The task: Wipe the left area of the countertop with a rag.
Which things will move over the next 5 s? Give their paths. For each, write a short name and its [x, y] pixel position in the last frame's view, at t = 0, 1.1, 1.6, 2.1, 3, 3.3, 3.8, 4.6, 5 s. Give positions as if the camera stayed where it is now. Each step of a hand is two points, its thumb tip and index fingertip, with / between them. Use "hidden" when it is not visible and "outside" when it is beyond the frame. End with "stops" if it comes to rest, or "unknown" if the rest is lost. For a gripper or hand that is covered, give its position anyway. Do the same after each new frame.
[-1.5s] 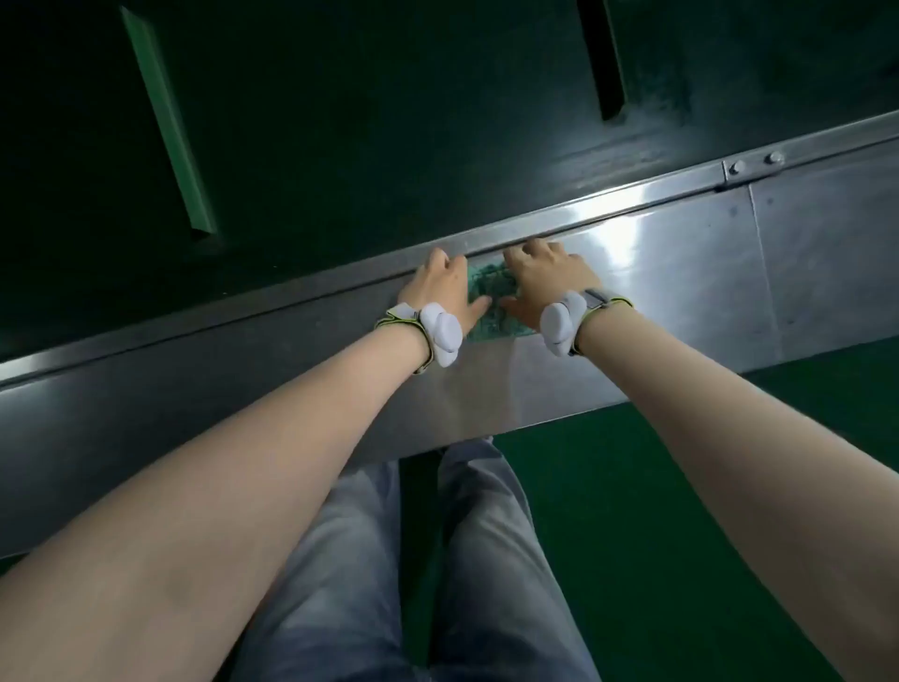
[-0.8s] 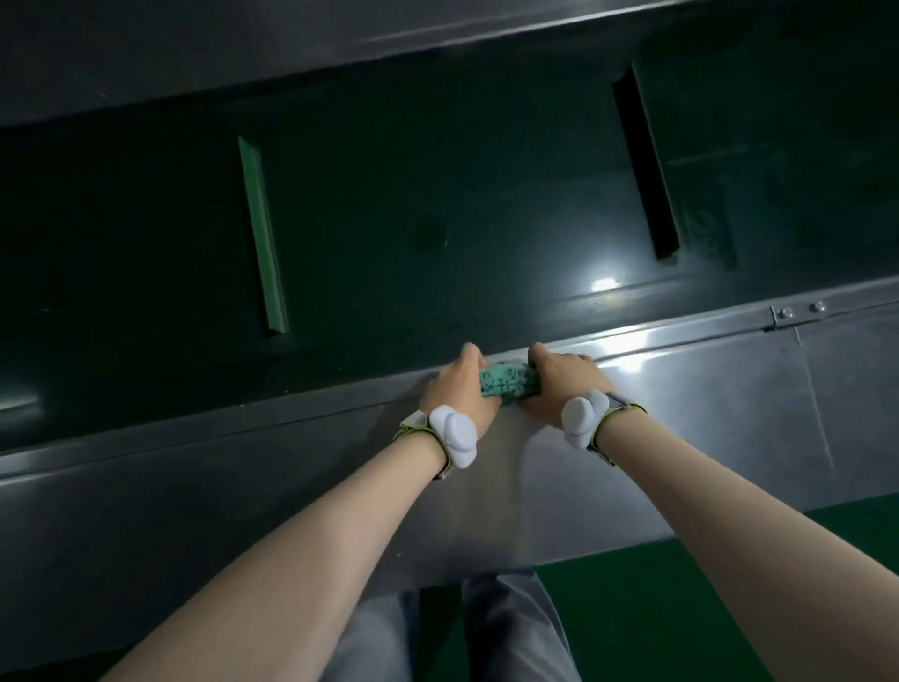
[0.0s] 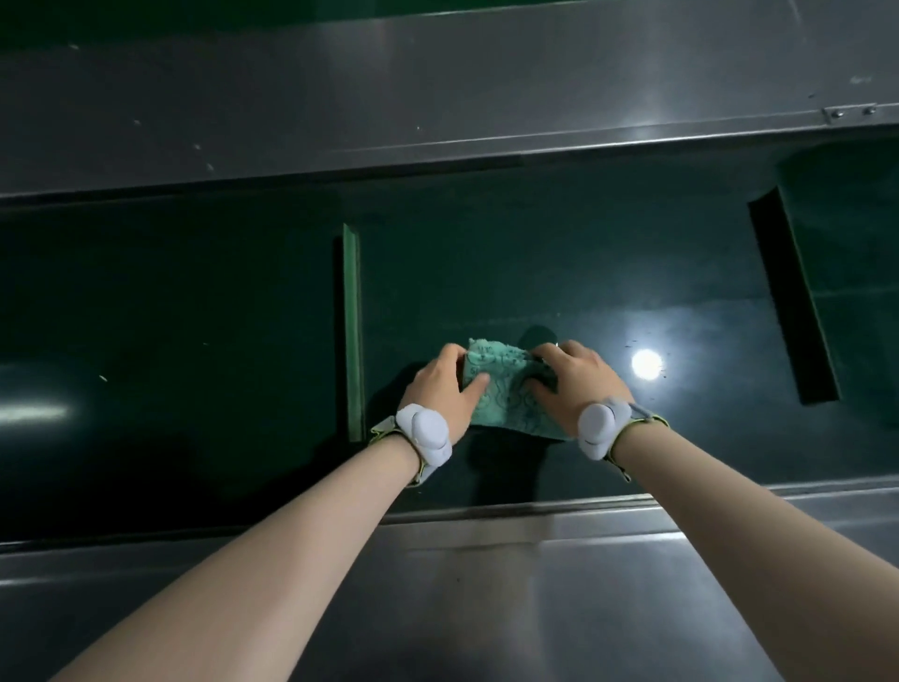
green rag: [508, 385] [563, 265] [470, 292] [497, 274] [433, 272] [435, 275] [413, 263] [449, 236] [467, 221]
left hand: [485, 371]/[466, 362] [438, 309]/[431, 289] [417, 326]/[428, 298] [412, 335]/[430, 301] [371, 283]/[328, 252] [349, 277]/[329, 259] [340, 279]/[333, 267] stops
right hand: [531, 379]/[535, 355] [556, 284]/[568, 245] [479, 326]/[480, 284] [489, 305]/[508, 272] [410, 292]/[440, 271] [421, 293]/[448, 271] [425, 295]/[414, 253] [455, 263]/[450, 224] [466, 245]/[473, 208]

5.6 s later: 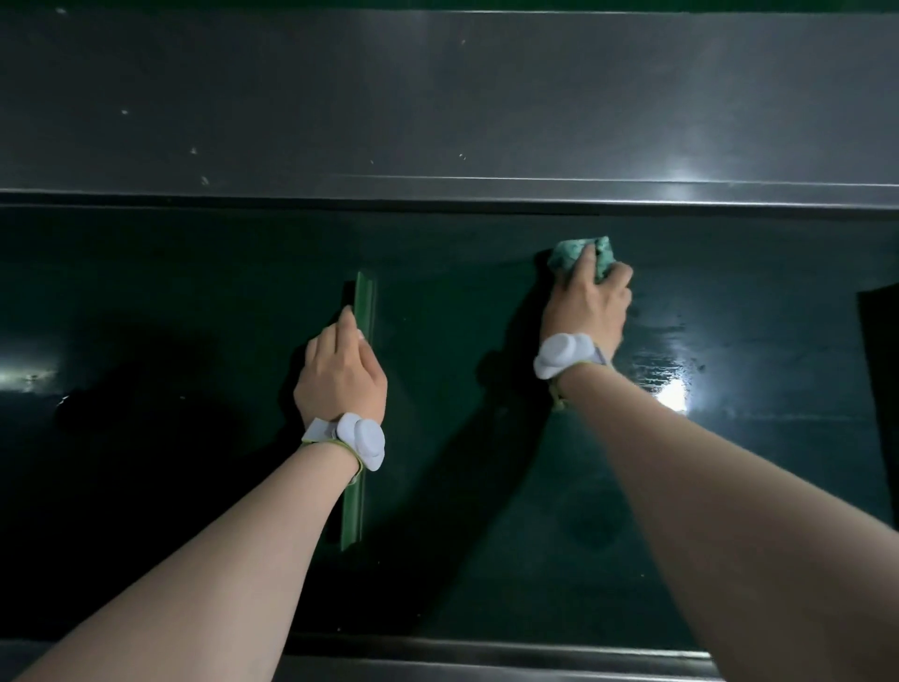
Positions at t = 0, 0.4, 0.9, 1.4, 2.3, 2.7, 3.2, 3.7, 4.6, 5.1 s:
green rag: [582, 260] [410, 274] [485, 291] [580, 306] [527, 299] [793, 273] [563, 285] [840, 311] [822, 367] [570, 417]
left hand: [355, 340]/[346, 318] [356, 344]/[345, 322] [358, 343]/[345, 321] [378, 341]/[342, 309] [509, 363]/[495, 356] [498, 372]/[495, 329] [501, 367]/[492, 328] [505, 373]/[496, 332] [494, 384]/[501, 333] [423, 452]/[434, 417]
right hand: [573, 290]/[595, 252] [420, 306]/[418, 260] [495, 315]/[492, 268] [581, 335]/[589, 293] [525, 321]/[534, 282] [782, 298]/[803, 264] [570, 314]/[570, 270] [826, 331]/[854, 307] [811, 394]/[840, 359] [573, 458]/[576, 405]

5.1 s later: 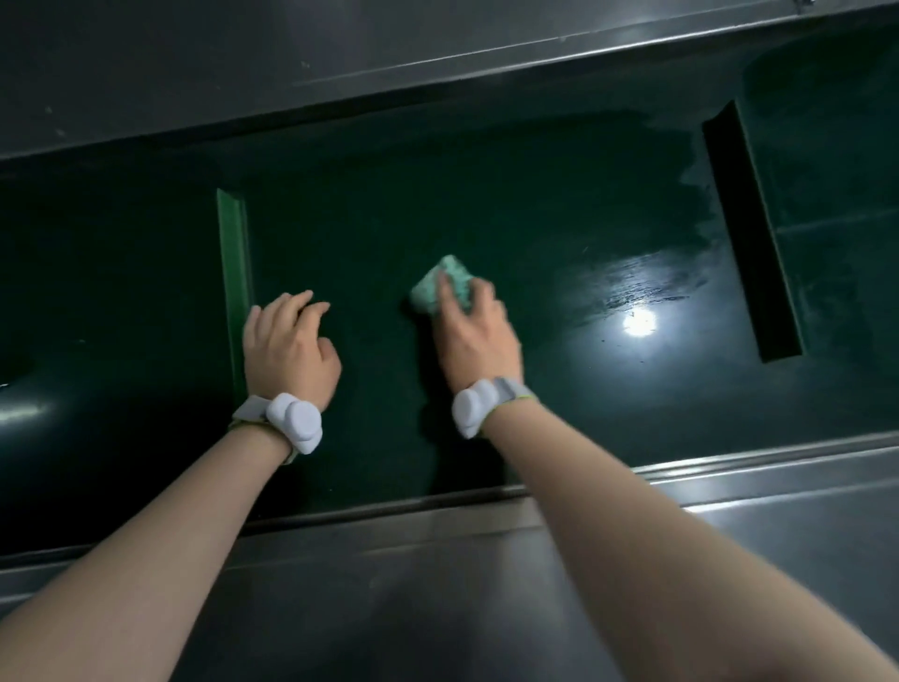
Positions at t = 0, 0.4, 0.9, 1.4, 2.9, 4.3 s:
green rag: [442, 287] [474, 270] [415, 304] [289, 388] [310, 416] [537, 344]
left hand: [310, 344]/[319, 312] [242, 340]/[213, 312] [213, 350]/[218, 326] [223, 354]/[222, 329] [215, 371]/[228, 323] [414, 328]/[429, 298]
right hand: [453, 325]/[446, 275] [467, 296]/[483, 253] [415, 336]/[414, 291] [290, 426]/[282, 379] [323, 464]/[317, 405] [535, 387]/[542, 334]

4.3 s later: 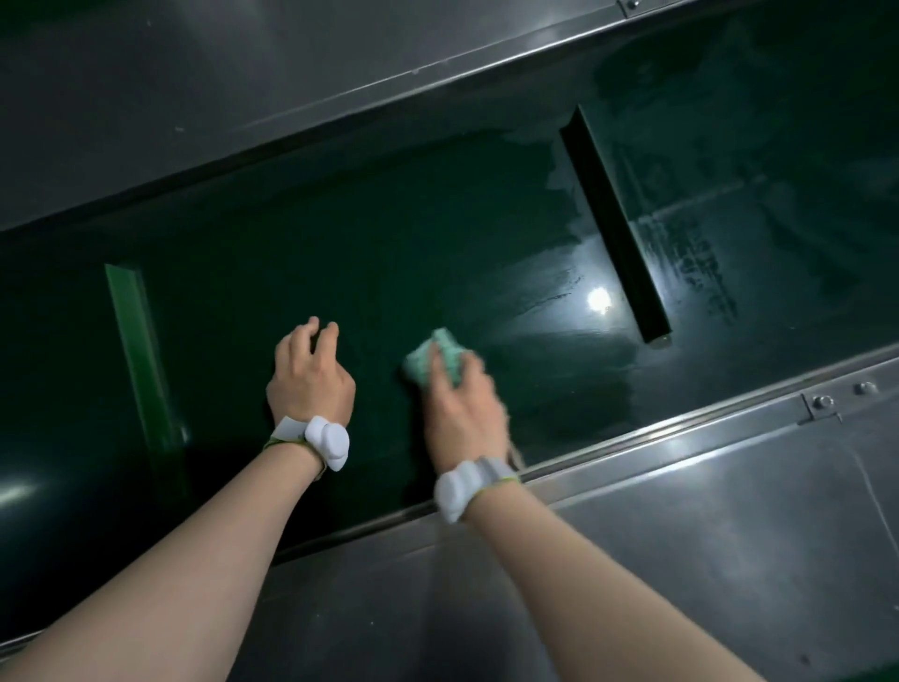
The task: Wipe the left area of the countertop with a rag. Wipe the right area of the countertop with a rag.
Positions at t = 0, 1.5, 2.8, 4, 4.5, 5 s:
green rag: [437, 361] [533, 345] [552, 151] [500, 118] [278, 181] [538, 100]
left hand: [319, 367]/[331, 335] [409, 285]/[414, 261] [413, 291]/[422, 271] [227, 310]/[221, 282] [238, 311]/[226, 282] [221, 306]/[218, 282]
right hand: [443, 402]/[440, 352] [523, 378]/[540, 334] [552, 180]/[560, 141] [505, 151]/[505, 111] [304, 202]/[288, 170] [540, 128]/[552, 118]

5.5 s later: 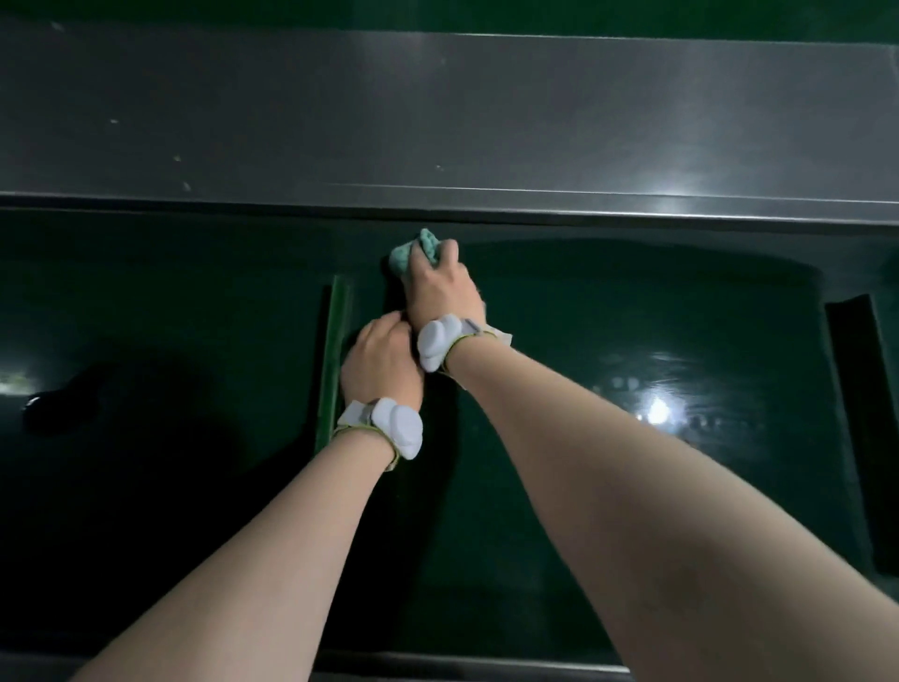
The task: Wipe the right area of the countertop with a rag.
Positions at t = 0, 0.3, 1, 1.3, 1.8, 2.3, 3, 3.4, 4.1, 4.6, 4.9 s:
green rag: [417, 256] [528, 254] [399, 290] [424, 383] [379, 353] [372, 528] [348, 547] [354, 636] [105, 635] [43, 501] [114, 474]
left hand: [401, 346]/[407, 330] [359, 335]/[372, 318] [362, 311]/[362, 302] [335, 366]/[324, 323] [337, 402]/[325, 367] [322, 472]/[317, 416] [294, 567]/[291, 507] [213, 667]/[208, 599] outside outside outside
right hand: [423, 282]/[421, 249] [523, 279]/[529, 246] [386, 325]/[395, 287] [413, 418]/[423, 371] [377, 393]/[369, 346] [355, 586]/[359, 523] [347, 589]/[351, 545] [354, 670]/[361, 608] [68, 644]/[133, 593] [9, 517]/[68, 469] [88, 489]/[136, 447]

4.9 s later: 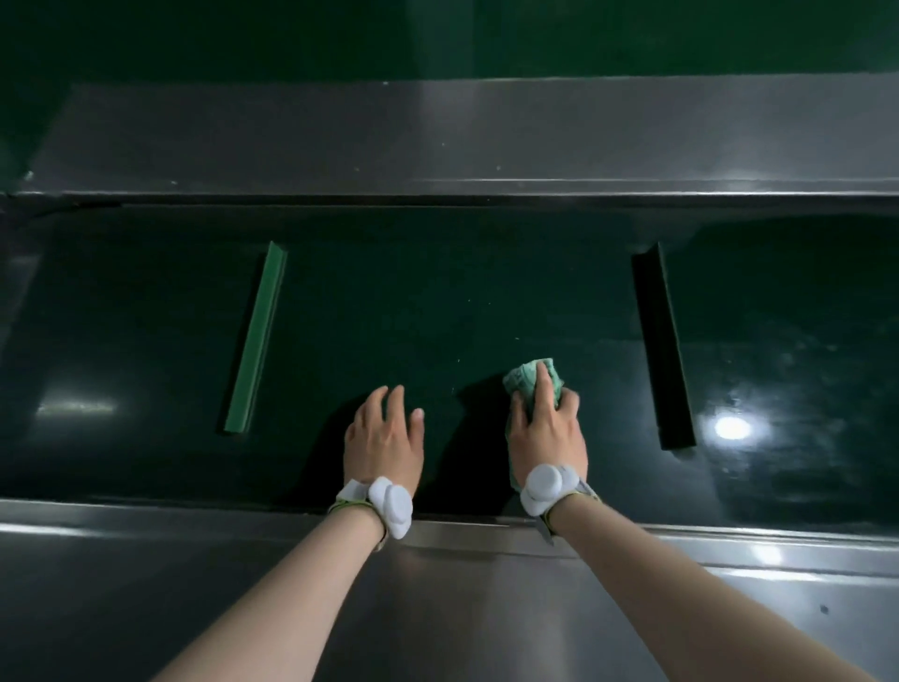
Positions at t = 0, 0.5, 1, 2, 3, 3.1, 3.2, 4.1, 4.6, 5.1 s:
green rag: [534, 384] [534, 377] [509, 360] [475, 286] [447, 270] [404, 267] [333, 277] [288, 320] [282, 363] [315, 231]
left hand: [415, 411]/[397, 392] [414, 392]/[406, 407] [389, 358]/[377, 393] [281, 286]/[269, 261] [255, 282]/[257, 283] [255, 277]/[256, 284] [256, 273]/[255, 284] [265, 274]/[259, 283] [265, 263]/[258, 263] [272, 267]/[266, 275]
right hand: [520, 394]/[543, 364] [513, 388]/[541, 362] [485, 361]/[523, 347] [466, 301]/[488, 275] [436, 288]/[458, 262] [394, 288]/[412, 258] [331, 306]/[339, 269] [289, 339]/[282, 313] [283, 393]/[280, 354] [323, 246]/[321, 221]

